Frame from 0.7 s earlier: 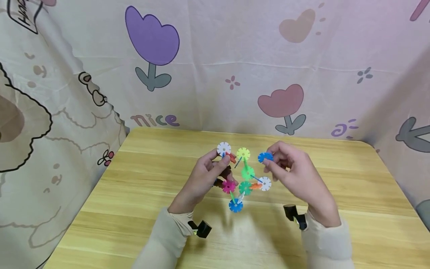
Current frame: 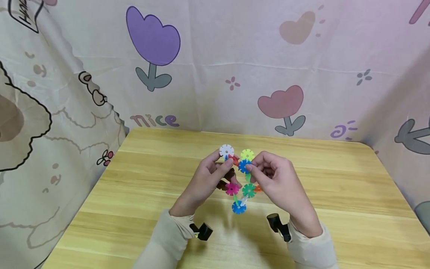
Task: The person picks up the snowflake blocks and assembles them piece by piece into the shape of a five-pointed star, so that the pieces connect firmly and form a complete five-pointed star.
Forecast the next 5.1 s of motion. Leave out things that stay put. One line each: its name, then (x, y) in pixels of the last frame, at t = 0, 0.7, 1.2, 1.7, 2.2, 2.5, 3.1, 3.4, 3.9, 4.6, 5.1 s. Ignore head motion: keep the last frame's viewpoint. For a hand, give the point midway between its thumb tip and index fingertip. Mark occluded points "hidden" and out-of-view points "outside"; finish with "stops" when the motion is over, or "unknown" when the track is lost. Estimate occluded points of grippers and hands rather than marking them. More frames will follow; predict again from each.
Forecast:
multicolored snowflake block assembly: (241, 180) (241, 182) (241, 183) (246, 183) (249, 185) (251, 187) (250, 189) (249, 185) (247, 183) (244, 181) (242, 180)
left hand: (231, 161) (231, 164) (231, 163) (236, 164) (235, 165) (237, 168) (242, 175) (239, 177) (238, 177) stops
right hand: (244, 172) (245, 170) (243, 171) (245, 168) (263, 160) (258, 157) (251, 172) (254, 171) (254, 166) (250, 166) (248, 165)

